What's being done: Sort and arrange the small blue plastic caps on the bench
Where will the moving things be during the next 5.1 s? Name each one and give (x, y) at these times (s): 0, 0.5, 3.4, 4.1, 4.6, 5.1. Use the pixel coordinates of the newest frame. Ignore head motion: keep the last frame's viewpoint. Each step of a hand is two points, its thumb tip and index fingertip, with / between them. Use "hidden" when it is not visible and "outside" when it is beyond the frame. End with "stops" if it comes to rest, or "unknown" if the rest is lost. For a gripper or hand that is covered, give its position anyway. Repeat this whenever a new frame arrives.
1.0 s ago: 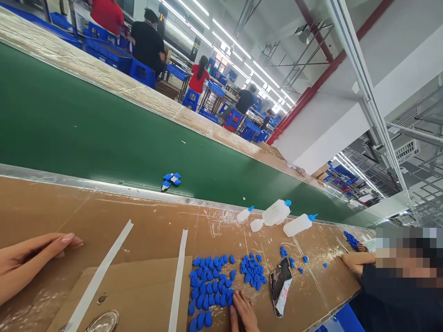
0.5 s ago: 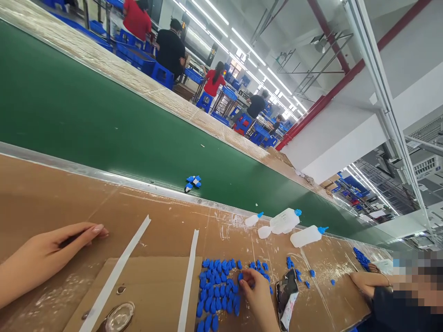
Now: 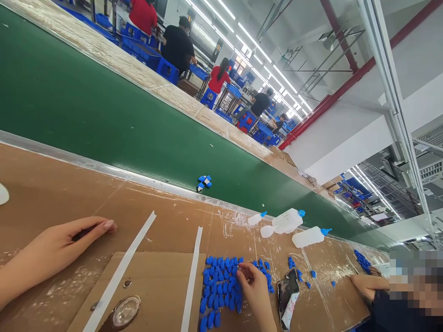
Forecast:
small blue plastic cap: (237, 269) (233, 281) hidden hidden hidden hidden
left hand: (109, 218)/(111, 229) (114, 222)/(114, 232) (215, 331)/outside (216, 321)/(219, 319) (243, 326)/(250, 329) (232, 311)/(239, 314)
right hand: (239, 270)/(236, 269) (235, 280)/(233, 282) unknown

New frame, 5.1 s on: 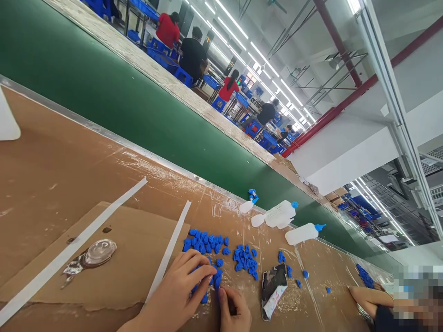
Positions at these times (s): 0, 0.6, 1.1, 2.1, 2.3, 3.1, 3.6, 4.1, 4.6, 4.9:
small blue plastic cap: hidden hidden hidden (231, 261) (231, 258) (220, 263) (217, 258) hidden hidden hidden
left hand: (209, 272)/(216, 278) (207, 274)/(216, 283) (209, 274)/(217, 283) (207, 274)/(216, 282) (207, 274)/(215, 284) (209, 268)/(219, 275) (207, 261)/(217, 267) (199, 251)/(205, 255) stops
right hand: (222, 293)/(216, 294) (236, 278)/(236, 282) (232, 284)/(229, 285) (232, 261)/(231, 261) (232, 259)/(229, 260) (225, 262)/(221, 261) (217, 258)/(218, 261) (234, 256)/(233, 260) (220, 263)/(218, 255) (239, 256)/(236, 253)

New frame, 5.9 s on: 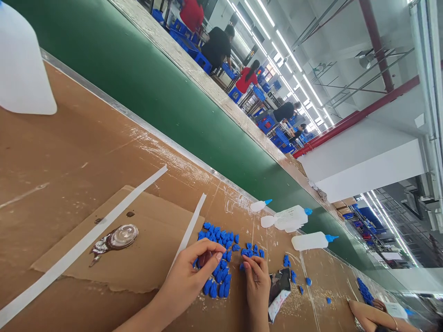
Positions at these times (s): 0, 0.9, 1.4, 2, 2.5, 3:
small blue plastic cap: (242, 267) (238, 261) stops
small blue plastic cap: hidden hidden hidden hidden (252, 256) (240, 270)
right hand: (247, 263)/(241, 259) (237, 263)/(234, 255) (238, 260)/(233, 256) (240, 259)/(236, 254) (251, 259)/(248, 251) (246, 271)/(240, 267)

